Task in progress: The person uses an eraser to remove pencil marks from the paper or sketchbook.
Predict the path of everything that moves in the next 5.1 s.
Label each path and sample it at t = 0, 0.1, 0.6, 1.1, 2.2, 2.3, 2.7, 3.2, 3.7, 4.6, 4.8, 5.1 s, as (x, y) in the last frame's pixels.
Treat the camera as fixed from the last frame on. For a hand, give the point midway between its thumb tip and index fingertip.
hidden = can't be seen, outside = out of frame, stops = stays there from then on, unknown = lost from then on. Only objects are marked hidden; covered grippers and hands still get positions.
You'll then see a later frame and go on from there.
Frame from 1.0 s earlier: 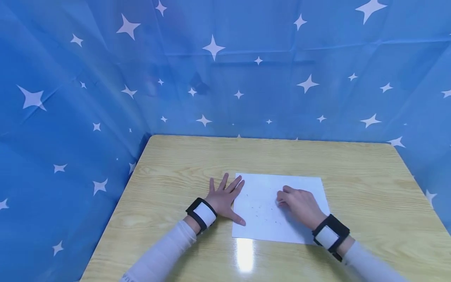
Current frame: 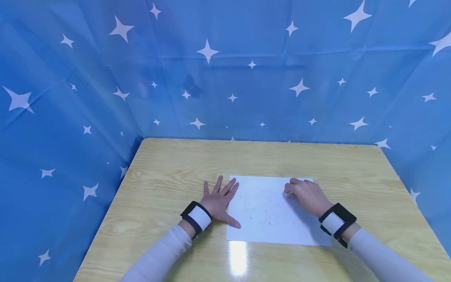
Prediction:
small white eraser: (285, 194) (268, 189) (286, 194) (245, 194) (279, 200) (286, 200) (242, 203) (274, 204) (277, 209) (284, 209) (278, 203) (245, 190)
right hand: (281, 192) (267, 189) (283, 192) (249, 190) (277, 198) (282, 198) (245, 200) (272, 203) (273, 207) (282, 207) (276, 201) (248, 187)

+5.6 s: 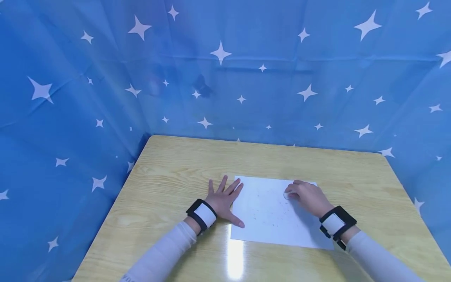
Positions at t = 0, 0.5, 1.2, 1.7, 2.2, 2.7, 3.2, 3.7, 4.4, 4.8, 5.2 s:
small white eraser: (286, 195) (254, 196) (283, 196) (276, 196) (246, 196) (280, 196) (273, 203) hidden hidden hidden hidden
right hand: (286, 195) (256, 195) (277, 196) (274, 196) (250, 195) (277, 198) (271, 202) (253, 204) (255, 202) (283, 205) (254, 204)

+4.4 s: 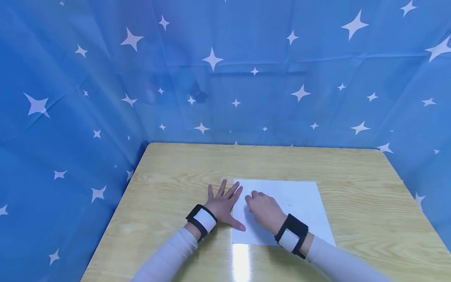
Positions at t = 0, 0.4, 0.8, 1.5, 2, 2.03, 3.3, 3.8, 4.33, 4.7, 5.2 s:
small white eraser: hidden hidden hidden (268, 206) (289, 206) (292, 206) (244, 206) (288, 205) (264, 205) (281, 203) (272, 204)
right hand: (253, 204) (282, 206) (252, 206) (265, 206) (280, 208) (283, 208) (247, 205) (282, 205) (262, 206) (278, 204) (269, 205)

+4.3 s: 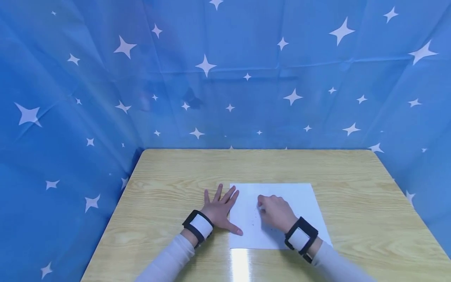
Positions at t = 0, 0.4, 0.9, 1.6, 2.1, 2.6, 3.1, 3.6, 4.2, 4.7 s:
small white eraser: (261, 208) (277, 205) (268, 207) (255, 211) (268, 212) (278, 214) (245, 219) (288, 218) (269, 217) (246, 219)
right hand: (259, 208) (274, 206) (265, 207) (253, 212) (264, 212) (272, 216) (246, 217) (279, 218) (264, 219) (245, 218)

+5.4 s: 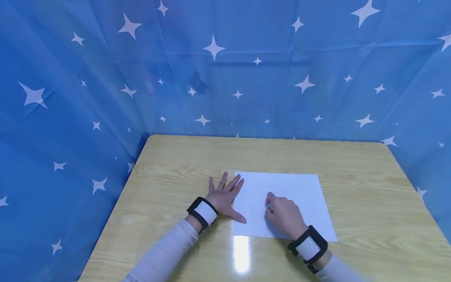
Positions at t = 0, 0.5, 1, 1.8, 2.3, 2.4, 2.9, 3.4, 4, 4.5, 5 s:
small white eraser: (269, 206) (290, 201) (245, 196) (248, 186) (280, 182) (266, 182) (287, 185) (245, 186) (267, 186) (291, 190) (240, 194)
right hand: (265, 206) (282, 202) (246, 195) (248, 185) (276, 184) (263, 183) (280, 185) (245, 184) (264, 185) (284, 189) (241, 191)

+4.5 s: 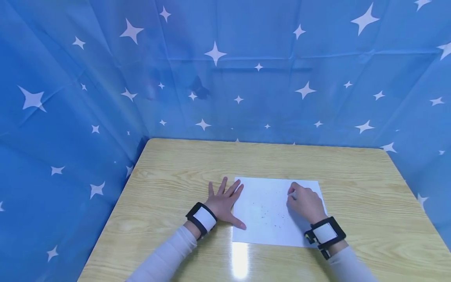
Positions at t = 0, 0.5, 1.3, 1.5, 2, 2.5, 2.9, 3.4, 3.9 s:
small white eraser: (292, 195) (240, 199) (246, 200) (268, 201) (253, 203) (301, 205) (246, 209) (300, 208) (250, 213)
right hand: (285, 195) (241, 197) (245, 200) (264, 201) (252, 203) (292, 204) (248, 208) (291, 207) (253, 211)

